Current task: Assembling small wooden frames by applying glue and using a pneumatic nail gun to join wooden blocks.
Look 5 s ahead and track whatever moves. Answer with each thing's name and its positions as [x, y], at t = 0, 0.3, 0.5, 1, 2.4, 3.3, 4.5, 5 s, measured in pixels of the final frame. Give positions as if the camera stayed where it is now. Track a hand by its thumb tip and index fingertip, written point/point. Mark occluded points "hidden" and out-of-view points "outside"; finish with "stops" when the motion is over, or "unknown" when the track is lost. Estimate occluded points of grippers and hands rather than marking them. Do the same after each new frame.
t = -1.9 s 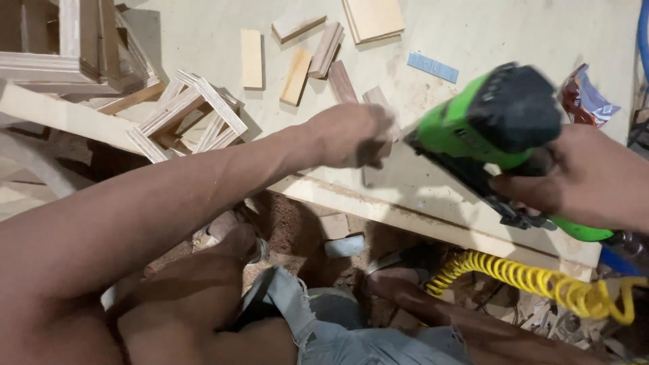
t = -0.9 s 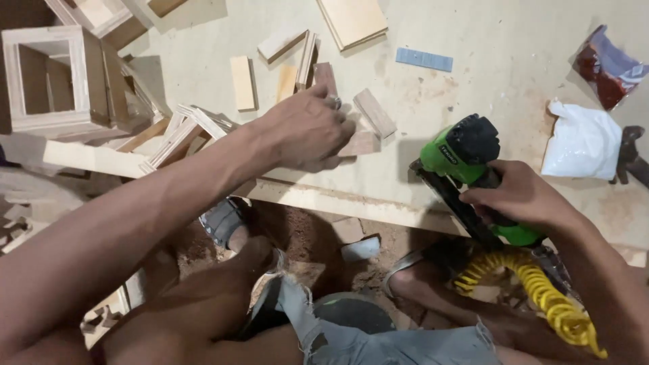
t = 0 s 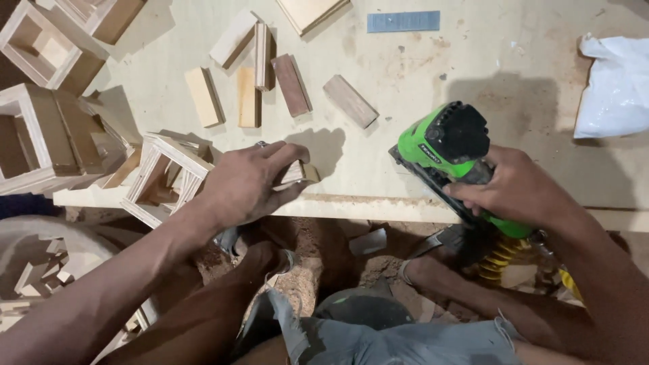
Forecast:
green pneumatic nail gun: [451, 157] [443, 163] [440, 166] [437, 167] [326, 170] [240, 195] hidden hidden
small plywood frame: [296, 172] [299, 170] [296, 171] [294, 170] [295, 169] [291, 169] [261, 177] [261, 177]
yellow coiled air hose: [502, 259] [500, 259] [497, 259] [494, 258] [491, 271] [480, 286] hidden hidden
left hand: [304, 185]/[302, 160] [304, 192]/[298, 159] [308, 186]/[301, 142] [304, 184]/[301, 153] [313, 185]/[291, 162] [315, 177]/[294, 150] [282, 126]/[281, 119] [256, 113]/[257, 108]
right hand: [448, 193]/[452, 169] [444, 199]/[474, 161] [442, 201]/[450, 178] [441, 200]/[443, 180] [423, 213]/[386, 174] [376, 196]/[383, 166] unknown

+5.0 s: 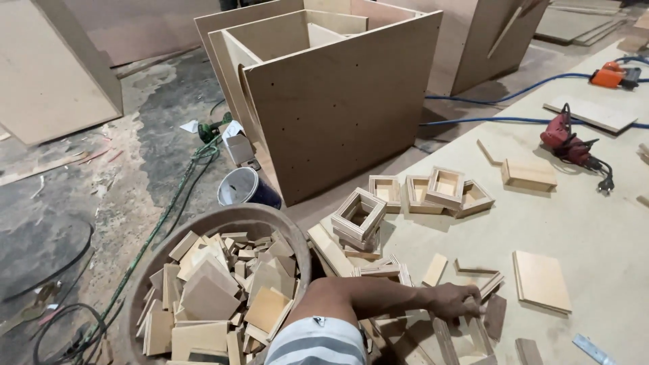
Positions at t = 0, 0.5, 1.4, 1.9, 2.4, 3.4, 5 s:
small plywood frame: [464, 340] [464, 340] [463, 352] [452, 345] stops
dark wooden offcut blocks: [495, 314] [495, 314] [504, 305] [478, 275] [489, 253] hidden hidden
pale wooden offcut blocks: [461, 276] [461, 276] [461, 276] [458, 254] [460, 251] hidden hidden
left hand: [486, 311]/[475, 307] [459, 340]/[480, 326] outside/[482, 336] [467, 306]/[464, 249] [448, 277]/[464, 232] [255, 313]/[226, 298] [427, 363]/[431, 315]

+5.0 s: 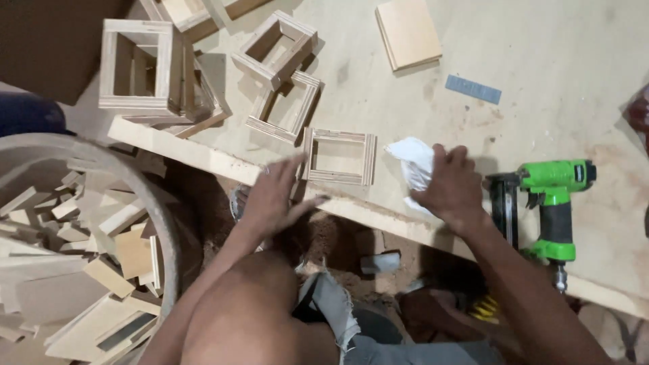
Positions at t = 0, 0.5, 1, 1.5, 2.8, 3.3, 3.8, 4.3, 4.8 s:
small plywood frame: [340, 157] [346, 163] [361, 141] [377, 162] [386, 165] [368, 153] [370, 150] [375, 149] [375, 137]
white glue bag: [414, 167] [446, 187] [423, 195] [383, 198] [424, 195] [431, 201] [420, 190] [440, 172] [418, 181]
left hand: [320, 199]/[305, 150] [336, 201]/[312, 145] [338, 198]/[324, 123] [342, 199]/[343, 144] [366, 204]/[360, 137] [335, 169]/[341, 112] [348, 167]/[331, 111] [370, 198]/[356, 119] [361, 185]/[341, 113]
right hand: [412, 192]/[439, 147] [418, 171]/[458, 140] [427, 187]/[424, 158] [377, 202]/[395, 185] [406, 200]/[435, 187] [412, 206]/[445, 190] [381, 204]/[411, 193] [409, 176]/[442, 168] [390, 191]/[414, 180]

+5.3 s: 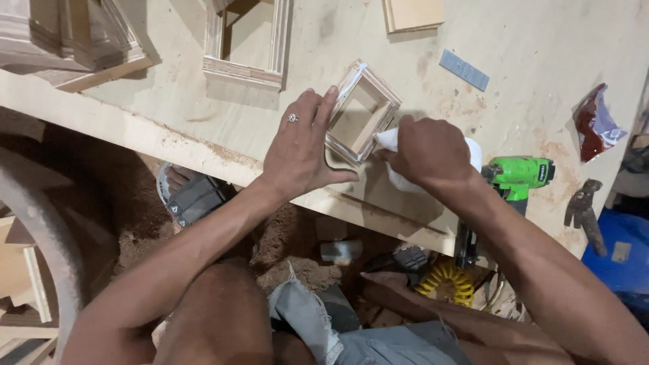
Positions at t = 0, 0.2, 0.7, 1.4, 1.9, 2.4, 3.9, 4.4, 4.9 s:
small plywood frame: [360, 114] [360, 111] [350, 122] [347, 120] [349, 122] [352, 122] [350, 108] [361, 127] [374, 146]
white glue bag: [426, 157] [427, 144] [431, 132] [445, 148] [443, 155] [399, 164] [505, 124] stops
left hand: [353, 175]/[334, 87] [357, 168]/[337, 87] [314, 173]/[330, 85] [309, 166]/[326, 84] [313, 169]/[328, 87] [330, 170]/[318, 90] [314, 199]/[318, 139] [297, 187]/[279, 121] [343, 41]/outside
right hand: [385, 156]/[410, 141] [390, 143]/[418, 126] [403, 131]/[431, 115] [405, 150]/[424, 132] [401, 157]/[417, 141] [382, 167]/[405, 145] [366, 150]/[387, 55] [373, 167]/[410, 78] [417, 51]/[480, 9]

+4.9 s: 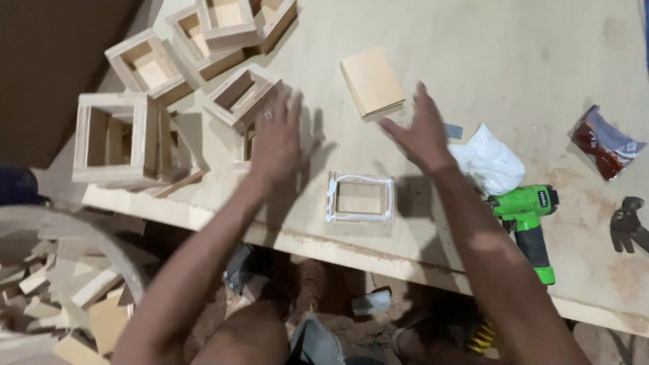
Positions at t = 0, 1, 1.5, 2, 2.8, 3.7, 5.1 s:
small plywood frame: [360, 199] [367, 208] [370, 225] [369, 224] [362, 226] [366, 225] [377, 222]
thin plywood panel: [372, 81] [365, 197] [361, 216] [357, 215] [356, 218] [359, 213] [360, 214]
left hand: [318, 132]/[298, 93] [349, 238]/[352, 168] [352, 253]/[364, 188] [359, 250]/[368, 194] [364, 264]/[367, 166] [335, 230]/[323, 131] [356, 250]/[364, 190]
right hand: [380, 125]/[422, 86] [383, 235]/[385, 165] [367, 257]/[386, 182] [374, 249]/[384, 193] [372, 252]/[385, 193] [374, 249]/[384, 193] [381, 248]/[385, 192]

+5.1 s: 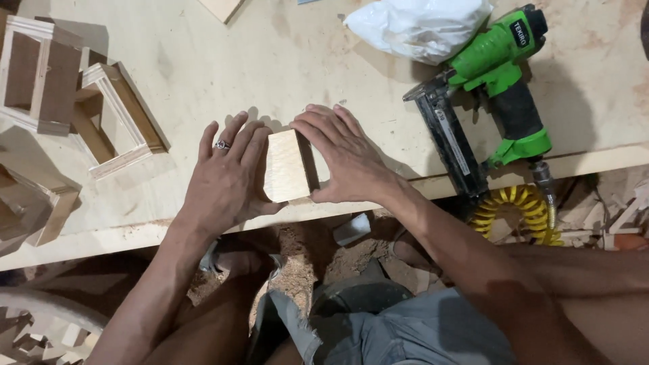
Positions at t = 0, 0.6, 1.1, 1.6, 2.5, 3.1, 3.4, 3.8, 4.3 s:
green pneumatic nail gun: [494, 86] [494, 86] [494, 86] [483, 109] [311, 130] [331, 180] [335, 178] [337, 143] [364, 99]
thin plywood panel: [276, 165] [277, 166] [278, 167] [277, 167] [285, 169] [286, 164] [287, 163] [289, 164] [220, 179]
yellow coiled air hose: [512, 206] [512, 206] [512, 206] [515, 199] [560, 185] [552, 190] [554, 186] [563, 185] [557, 192]
left hand: [288, 210]/[267, 133] [287, 210]/[267, 132] [289, 209]/[266, 129] [287, 205]/[266, 130] [290, 205]/[270, 131] [292, 204]/[270, 133] [294, 204]/[271, 132] [295, 205]/[273, 131] [236, 140]/[194, 186]
right hand: [316, 197]/[293, 126] [315, 197]/[291, 125] [563, 48]/[573, 31] [503, 163]/[505, 152] [353, 169]/[369, 160] [374, 217]/[386, 205] [375, 215]/[386, 196] [380, 183]/[401, 169] [380, 157]/[394, 124]

